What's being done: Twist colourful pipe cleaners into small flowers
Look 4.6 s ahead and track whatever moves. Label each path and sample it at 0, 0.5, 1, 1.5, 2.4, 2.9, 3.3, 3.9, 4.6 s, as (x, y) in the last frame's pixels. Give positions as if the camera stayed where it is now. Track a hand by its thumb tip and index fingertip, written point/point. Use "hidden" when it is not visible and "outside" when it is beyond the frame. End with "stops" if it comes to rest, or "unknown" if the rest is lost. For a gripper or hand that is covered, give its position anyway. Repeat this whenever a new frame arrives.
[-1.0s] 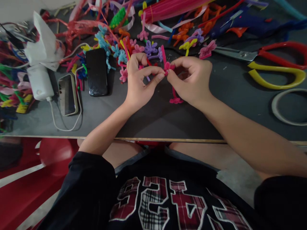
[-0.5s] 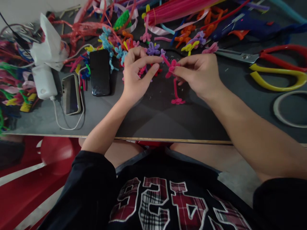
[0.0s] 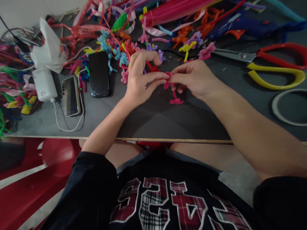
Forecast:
hot pink pipe cleaner flower: (168, 79) (168, 80) (168, 74) (171, 72) (169, 74) (165, 71) (164, 72) (164, 75) (167, 71)
left hand: (166, 83)/(168, 79) (165, 83)/(168, 77) (168, 78)/(162, 79) (166, 76)/(164, 75) (167, 80)/(165, 75) (162, 73)/(156, 73) (160, 75)/(155, 75) (162, 78)/(154, 72) (162, 76)/(156, 75)
right hand: (167, 82)/(167, 83) (162, 82)/(167, 85) (164, 78)/(166, 79) (167, 76)/(167, 77) (164, 76)/(169, 80) (161, 73)/(164, 79) (160, 75)/(162, 80) (157, 79)/(162, 82) (157, 72)/(164, 76)

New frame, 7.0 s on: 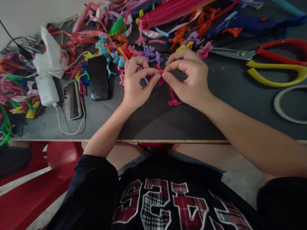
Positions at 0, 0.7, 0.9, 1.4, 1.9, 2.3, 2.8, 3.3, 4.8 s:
hot pink pipe cleaner flower: (161, 75) (160, 76) (160, 75) (159, 68) (159, 70) (160, 72) stops
right hand: (155, 76)/(163, 76) (154, 81)/(160, 82) (153, 79)/(160, 80) (161, 72)/(159, 73) (159, 71)/(160, 73) (161, 69)/(162, 69) (157, 76)/(165, 75) (160, 78)/(161, 78) (155, 77)/(160, 75)

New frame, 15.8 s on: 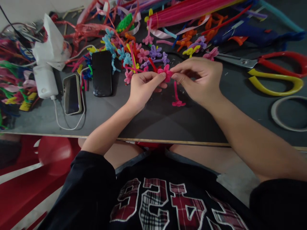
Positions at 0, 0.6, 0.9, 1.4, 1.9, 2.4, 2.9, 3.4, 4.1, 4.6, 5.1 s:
hot pink pipe cleaner flower: (166, 73) (168, 75) (168, 71) (168, 70) (169, 75) (172, 67) (169, 72) (168, 72) (168, 72) (167, 77) (168, 79)
left hand: (166, 73)/(166, 82) (167, 75)/(167, 83) (167, 70)/(166, 80) (165, 70)/(165, 71) (168, 74)/(166, 76) (167, 71)/(164, 70) (167, 73)/(165, 77) (165, 73)/(164, 74) (164, 73)/(165, 76) (166, 77)/(164, 81) (165, 80)/(165, 83)
right hand: (167, 77)/(168, 75) (166, 77)/(170, 77) (163, 75)/(169, 75) (165, 71)/(170, 78) (161, 78)/(169, 79) (173, 68)/(172, 72) (166, 74)/(168, 74) (163, 74)/(167, 75) (168, 69)/(167, 77) (167, 74)/(166, 77) (167, 79)/(167, 82)

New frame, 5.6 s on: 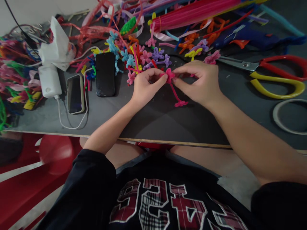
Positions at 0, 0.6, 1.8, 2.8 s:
left hand: (166, 75)/(166, 80) (175, 83)/(176, 78) (175, 79)/(169, 79) (169, 82)/(170, 77)
right hand: (167, 79)/(167, 76) (163, 86)/(169, 89) (168, 80)/(171, 76) (164, 85)/(166, 84)

